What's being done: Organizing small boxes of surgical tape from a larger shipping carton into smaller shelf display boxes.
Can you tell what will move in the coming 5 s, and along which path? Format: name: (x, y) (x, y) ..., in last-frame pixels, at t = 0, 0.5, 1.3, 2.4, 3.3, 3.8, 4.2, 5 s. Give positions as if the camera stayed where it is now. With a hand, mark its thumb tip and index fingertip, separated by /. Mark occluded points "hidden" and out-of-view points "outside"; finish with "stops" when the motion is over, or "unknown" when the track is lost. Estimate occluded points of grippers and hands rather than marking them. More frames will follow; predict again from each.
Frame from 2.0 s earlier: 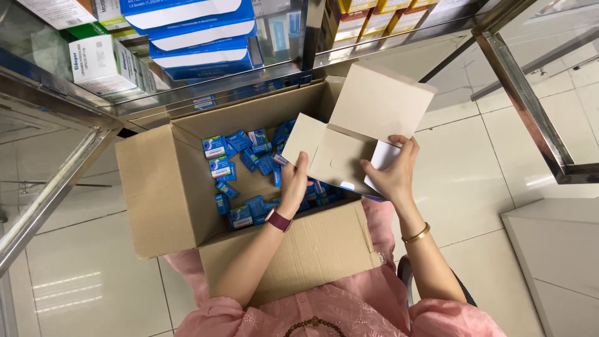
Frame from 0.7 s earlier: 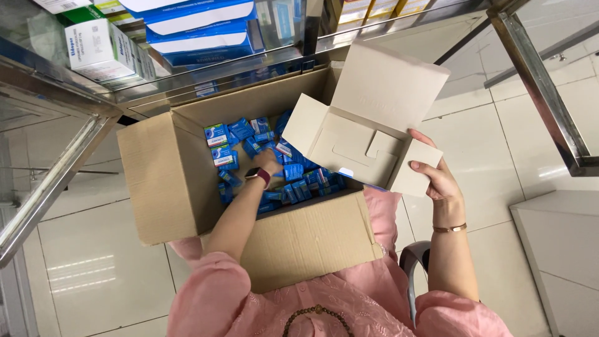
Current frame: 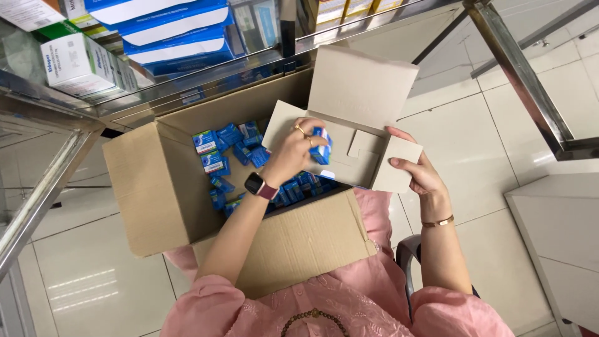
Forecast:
small blue surgical tape box: (321, 146) (338, 147) (363, 150) (369, 144) stops
small blue surgical tape box: hidden hidden hidden hidden (341, 160) (339, 165) (358, 172) (357, 171)
left hand: (309, 148)/(326, 147) (313, 160)/(318, 130) (355, 171)/(353, 136) (276, 192)/(273, 183) (338, 154)/(339, 141) (335, 154)/(333, 146) (349, 159)/(345, 144) (274, 192)/(282, 178)

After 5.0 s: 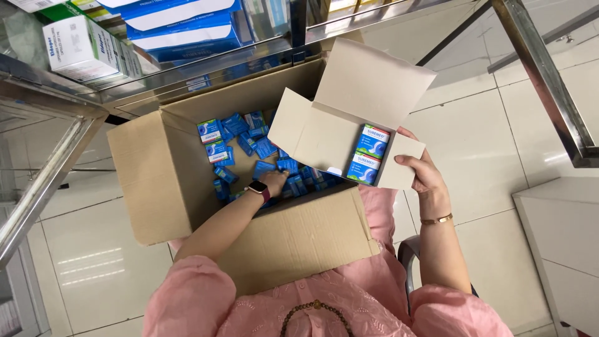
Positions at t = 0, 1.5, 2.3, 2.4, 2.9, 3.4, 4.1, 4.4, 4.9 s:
small blue surgical tape box: hidden hidden hidden hidden hidden (315, 166) (325, 151) (331, 157) (336, 161)
left hand: (279, 186)/(287, 172) (323, 151)/(331, 141) (258, 137)/(250, 148) (253, 143)/(243, 149) (266, 184)/(272, 157) (312, 186)/(311, 148) (335, 159)/(317, 131) (345, 155)/(315, 126) (324, 139)/(317, 127)

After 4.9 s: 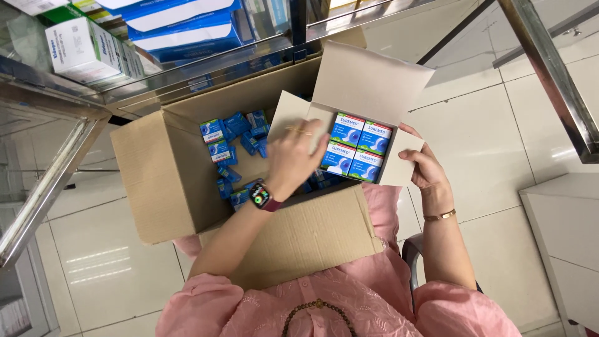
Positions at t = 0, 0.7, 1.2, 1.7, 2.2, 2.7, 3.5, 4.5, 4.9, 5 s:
small blue surgical tape box: (219, 152) (218, 147) (221, 150) (237, 151) (267, 125) (317, 143) (321, 161) (312, 156) stops
left hand: (326, 136)/(318, 124) (231, 151)/(230, 147) (237, 155)/(239, 147) (248, 164)/(238, 143) (261, 128)/(247, 109) (314, 149)/(319, 121) (309, 158)/(325, 142) (237, 125)/(239, 121) (252, 154)/(259, 140) (263, 159)/(259, 143)

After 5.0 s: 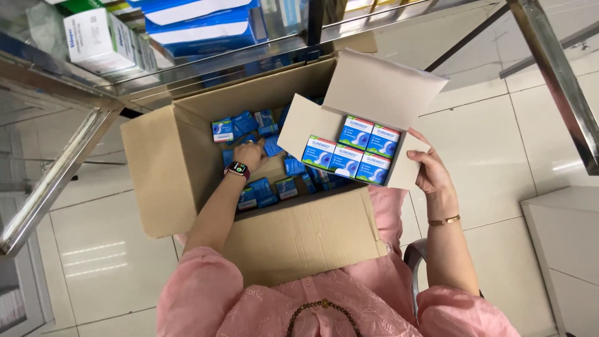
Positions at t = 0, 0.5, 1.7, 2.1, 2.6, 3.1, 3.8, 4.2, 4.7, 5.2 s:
cardboard display box with lid: (357, 140) (358, 140) (358, 141) (359, 141) (360, 139) (357, 141) (359, 141) (359, 139) (345, 136) (180, 186)
small blue surgical tape box: (384, 141) (385, 141) (386, 142) (385, 143) (387, 142) (385, 142) (387, 142) (387, 141) (374, 139) (202, 158)
small blue surgical tape box: (373, 169) (376, 169) (375, 170) (376, 170) (376, 169) (376, 170) (377, 169) (379, 169) (366, 169) (223, 181)
small blue surgical tape box: (356, 133) (358, 132) (358, 134) (358, 134) (358, 133) (357, 135) (359, 134) (360, 133) (345, 131) (178, 178)
small blue surgical tape box: (345, 161) (348, 161) (348, 162) (349, 162) (348, 162) (347, 164) (350, 162) (351, 162) (337, 161) (199, 203)
small blue surgical tape box: (318, 153) (321, 153) (322, 155) (322, 156) (323, 154) (321, 157) (323, 156) (324, 155) (308, 155) (175, 225)
small blue surgical tape box: (249, 141) (240, 102) (336, 128) (333, 127) (335, 125) (334, 129) (335, 128) (333, 126) (316, 123) (152, 200)
left hand: (266, 157)/(263, 141) (223, 104)/(220, 98) (324, 142)/(339, 114) (321, 141)/(328, 123) (320, 126)/(330, 118) (314, 134)/(333, 112) (321, 130)/(326, 128) (313, 127)/(305, 97) (303, 141)/(307, 123) (157, 224)/(158, 208)
right hand: (409, 153)/(405, 129) (411, 154)/(405, 130) (411, 154)/(405, 130) (411, 154)/(404, 131) (412, 153)/(406, 129) (410, 152)/(405, 130) (412, 153)/(406, 130) (412, 152)/(407, 128) (402, 147)/(398, 124) (300, 143)/(303, 129)

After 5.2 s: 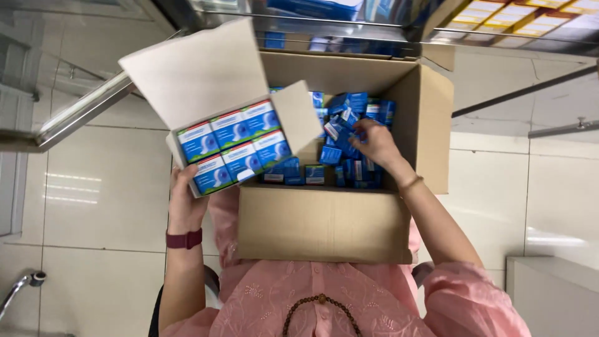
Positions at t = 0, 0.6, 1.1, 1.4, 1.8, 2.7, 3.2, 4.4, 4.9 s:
cardboard display box with lid: (229, 139) (221, 156) (225, 154) (226, 156) (224, 153) (229, 151) stops
small blue surgical tape box: (261, 119) (244, 134) (244, 127) (241, 129) hidden hidden hidden hidden hidden
small blue surgical tape box: (271, 149) (260, 158) (263, 162) (264, 166) (263, 159) (268, 154) (265, 154) hidden hidden
small blue surgical tape box: (230, 130) (220, 150) (224, 149) (224, 150) (224, 148) (228, 148) (225, 148) (223, 143) hidden
small blue surgical tape box: (241, 162) (237, 175) (241, 175) stops
small blue surgical tape box: (212, 175) (214, 191) (218, 190) (219, 191) (219, 189) (223, 188) stops
small blue surgical tape box: (198, 142) (195, 166) (201, 164) (201, 166) (201, 165) (205, 165) stops
small blue surgical tape box: (359, 134) (339, 114) (238, 147) (234, 154) (232, 132) (250, 129) (248, 129) (251, 126) (251, 123)
small blue surgical tape box: hidden hidden hidden hidden hidden hidden (310, 136) (217, 160) (211, 147)
left hand: (197, 168)/(200, 152) (197, 186)/(192, 171) (201, 186)/(196, 172) (201, 186)/(197, 173) (202, 187)/(198, 173) (205, 184)/(198, 172) (203, 185)/(194, 171) (207, 184)/(201, 173) (207, 184)/(200, 175)
right hand: (350, 140)/(355, 128) (340, 130)/(347, 113) (262, 154)/(249, 146) (248, 149)/(221, 138) (243, 149)/(234, 137) (337, 147)/(333, 143) (330, 145)/(327, 139) (238, 162)/(210, 167) (229, 156)/(222, 143)

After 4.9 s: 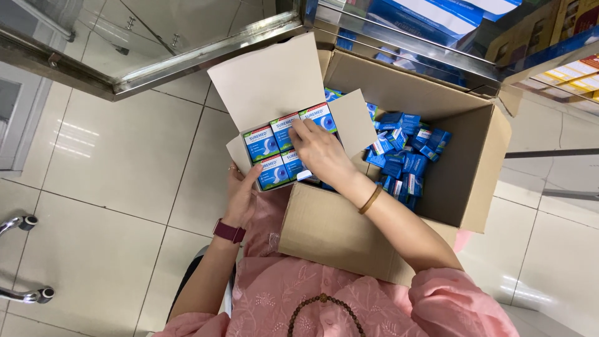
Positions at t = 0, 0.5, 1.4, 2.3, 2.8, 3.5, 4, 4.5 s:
small blue surgical tape box: hidden hidden (391, 151) (265, 178) (260, 173) (259, 146) (260, 143) (263, 142)
left hand: (259, 166)/(249, 153) (260, 167)/(249, 150) (255, 166)/(245, 151) (248, 164)/(246, 154) (239, 163)/(246, 158) (260, 169)/(248, 155) stops
right hand: (300, 146)/(297, 131) (404, 145)/(401, 135) (387, 161)/(391, 150) (276, 199)/(272, 174) (273, 188)/(247, 163) (275, 166)/(273, 147) (404, 133)/(415, 134) (415, 165)/(417, 160)

